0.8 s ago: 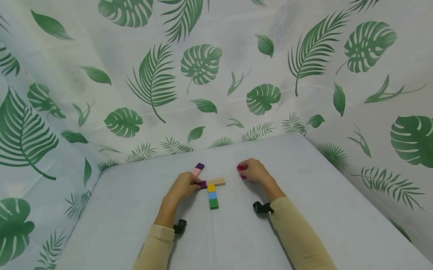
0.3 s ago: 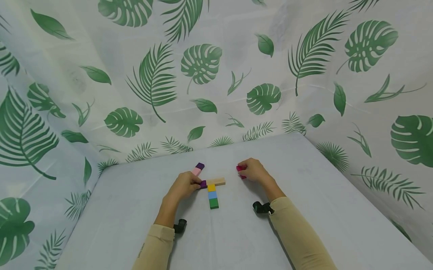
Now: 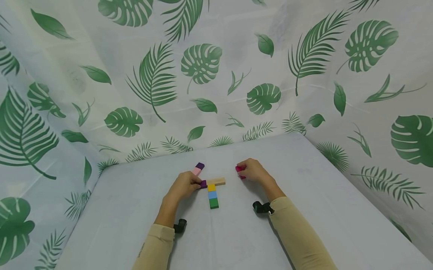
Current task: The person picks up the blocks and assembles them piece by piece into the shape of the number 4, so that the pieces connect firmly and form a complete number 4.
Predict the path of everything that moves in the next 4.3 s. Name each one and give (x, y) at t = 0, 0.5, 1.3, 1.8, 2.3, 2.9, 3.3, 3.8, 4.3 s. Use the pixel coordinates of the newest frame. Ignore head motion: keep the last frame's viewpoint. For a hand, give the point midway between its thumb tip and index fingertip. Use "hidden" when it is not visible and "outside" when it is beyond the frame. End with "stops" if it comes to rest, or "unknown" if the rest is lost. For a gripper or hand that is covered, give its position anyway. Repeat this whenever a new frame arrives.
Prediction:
magenta-red block: (240, 172) (240, 171) (237, 171) (234, 170) (229, 169) (224, 169) (221, 169) (217, 170) (212, 171)
right hand: (245, 169) (245, 169) (242, 169) (238, 167) (233, 167) (228, 167) (224, 167) (220, 168) (216, 169)

